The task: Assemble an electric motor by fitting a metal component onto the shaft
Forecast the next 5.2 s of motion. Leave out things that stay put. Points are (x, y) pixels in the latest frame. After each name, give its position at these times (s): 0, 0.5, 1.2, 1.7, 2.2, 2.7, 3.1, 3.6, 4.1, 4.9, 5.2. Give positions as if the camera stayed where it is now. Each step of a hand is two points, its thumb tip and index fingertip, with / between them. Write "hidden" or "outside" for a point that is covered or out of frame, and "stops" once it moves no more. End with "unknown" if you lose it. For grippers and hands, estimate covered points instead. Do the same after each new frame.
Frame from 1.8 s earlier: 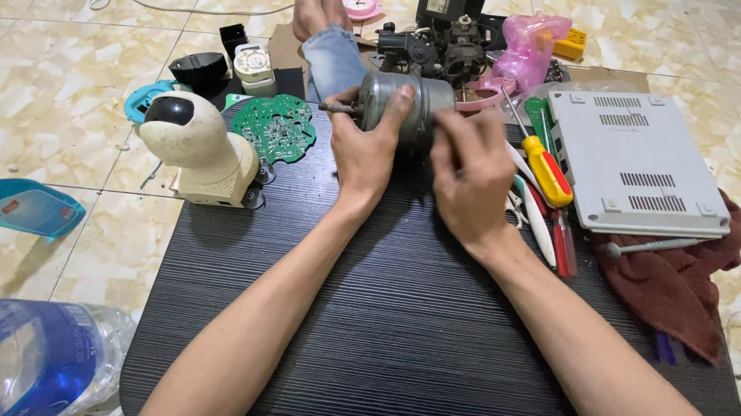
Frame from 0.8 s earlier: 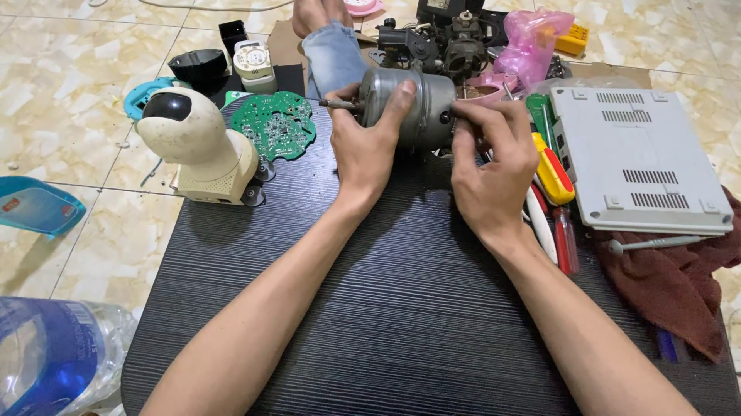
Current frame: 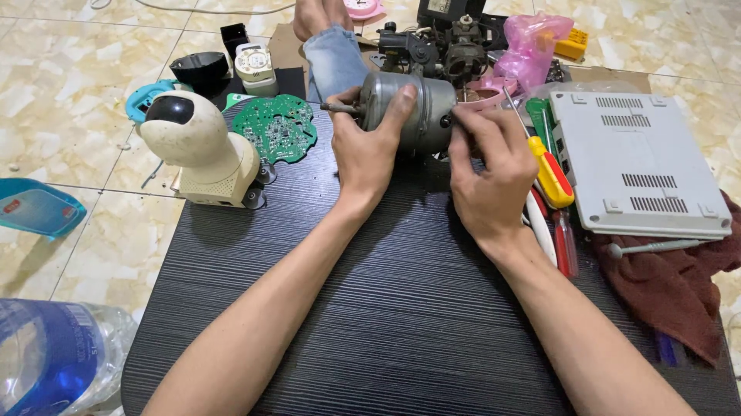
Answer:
left hand: (418, 90)/(364, 91) (419, 90)/(366, 90) (417, 89)/(364, 90) (417, 90)/(364, 90) (417, 90)/(365, 91) (416, 87)/(366, 88) (414, 86)/(365, 90) (403, 86)/(381, 83) (408, 90)/(381, 78) (406, 87)/(386, 78) (405, 88)/(392, 81)
right hand: (456, 120)/(449, 108) (453, 124)/(439, 107) (459, 119)/(450, 104) (447, 124)/(438, 108) (459, 119)/(448, 105) (450, 127)/(437, 113) (462, 119)/(451, 106) (454, 127)/(456, 106) (452, 136)/(446, 117) stops

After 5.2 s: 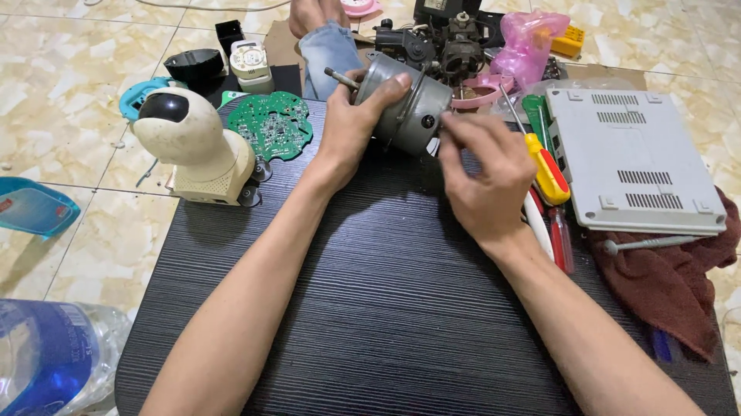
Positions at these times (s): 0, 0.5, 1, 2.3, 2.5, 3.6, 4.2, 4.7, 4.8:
grey metal electric motor: (403, 105) (402, 106) (403, 107) (402, 106) (402, 106) (404, 108) (405, 108) (390, 92) (386, 86)
left hand: (401, 84)/(388, 77) (402, 85)/(384, 76) (402, 89)/(378, 74) (402, 89)/(379, 75) (402, 88)/(379, 74) (403, 93)/(378, 76) (403, 85)/(379, 77) (365, 64)/(376, 66) (354, 57)/(372, 58)
right hand: (445, 135)/(444, 115) (440, 137)/(434, 114) (451, 119)/(446, 101) (441, 128)/(431, 107) (442, 127)/(431, 105) (434, 131)/(426, 104) (441, 126)/(430, 101) (460, 123)/(450, 100) (467, 117)/(458, 93)

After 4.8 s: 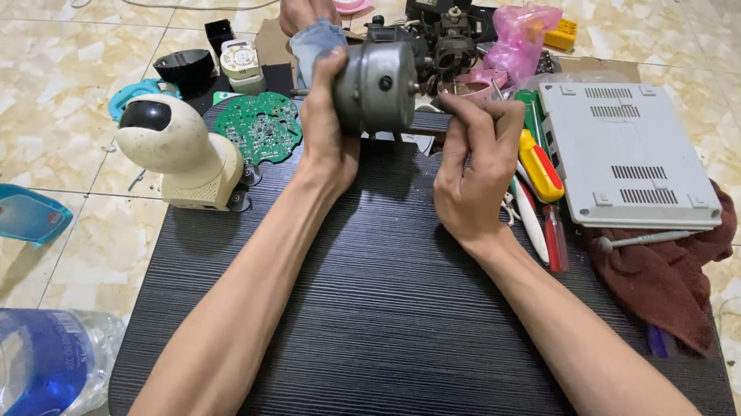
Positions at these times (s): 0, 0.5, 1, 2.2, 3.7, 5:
grey metal electric motor: (374, 88) (376, 81) (391, 104) (401, 126) (387, 128) (386, 129)
left hand: (339, 60)/(359, 59) (330, 38)/(357, 41) (361, 55)/(378, 78) (405, 96)/(382, 109) (396, 103)/(383, 94) (396, 101)/(382, 92)
right hand: (455, 118)/(444, 94) (470, 116)/(460, 109) (454, 118)/(447, 109) (427, 155)/(427, 129) (425, 146)/(410, 129) (419, 152)/(403, 138)

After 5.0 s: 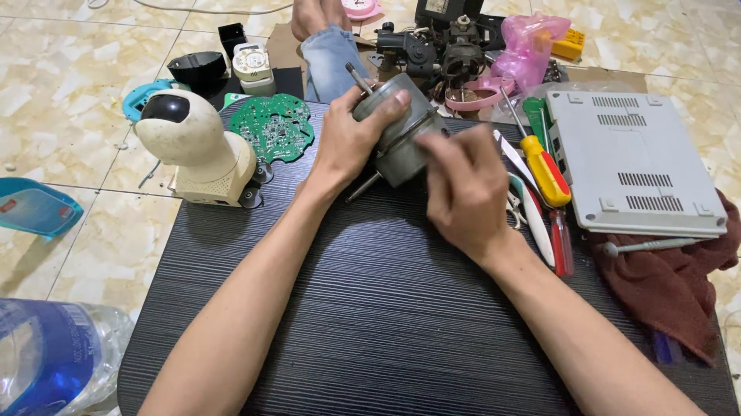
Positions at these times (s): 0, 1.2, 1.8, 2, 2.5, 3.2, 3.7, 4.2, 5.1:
right hand: (431, 150)/(417, 136) (452, 134)/(435, 117) (425, 155)/(411, 140) (441, 139)/(428, 121) (444, 135)/(428, 122) (438, 141)/(424, 125) (427, 153)/(413, 137) (434, 146)/(418, 134) (412, 175)/(402, 152)

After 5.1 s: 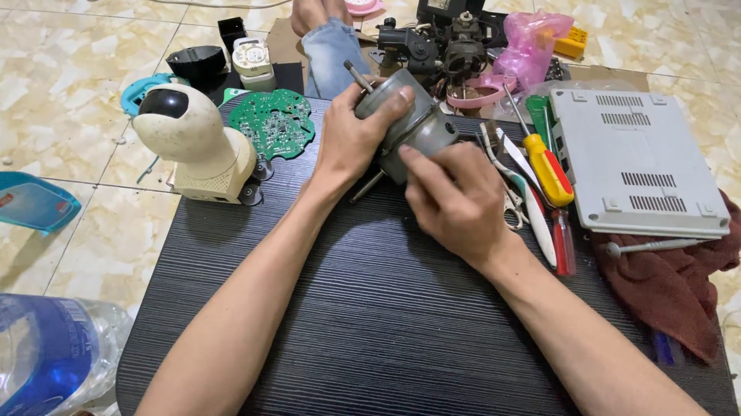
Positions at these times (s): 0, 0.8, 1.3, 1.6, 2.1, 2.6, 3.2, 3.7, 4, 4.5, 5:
right hand: (413, 174)/(404, 150) (436, 153)/(427, 128) (436, 142)/(422, 125) (446, 135)/(429, 117) (443, 139)/(427, 120) (431, 154)/(412, 136) (446, 136)/(433, 117) (433, 146)/(416, 128) (434, 143)/(417, 128) (425, 148)/(421, 135) (444, 146)/(438, 129)

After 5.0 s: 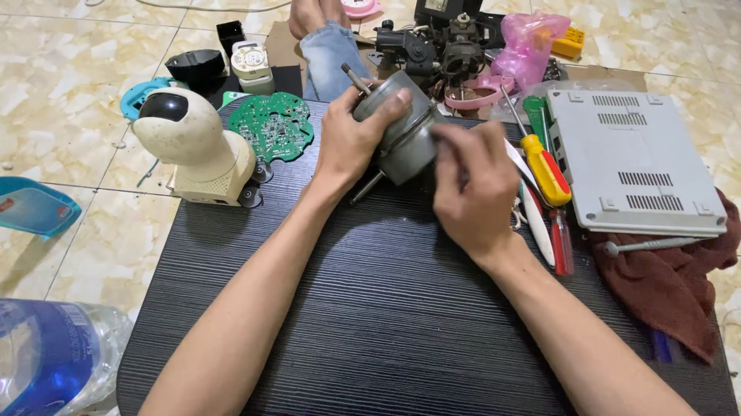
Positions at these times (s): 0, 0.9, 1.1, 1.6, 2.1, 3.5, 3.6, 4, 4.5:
right hand: (443, 145)/(436, 128) (431, 153)/(421, 142) (439, 148)/(430, 134) (435, 145)/(427, 130) (450, 137)/(438, 124) (432, 150)/(424, 140) (443, 139)/(431, 132) (421, 160)/(422, 146) (422, 158)/(413, 146)

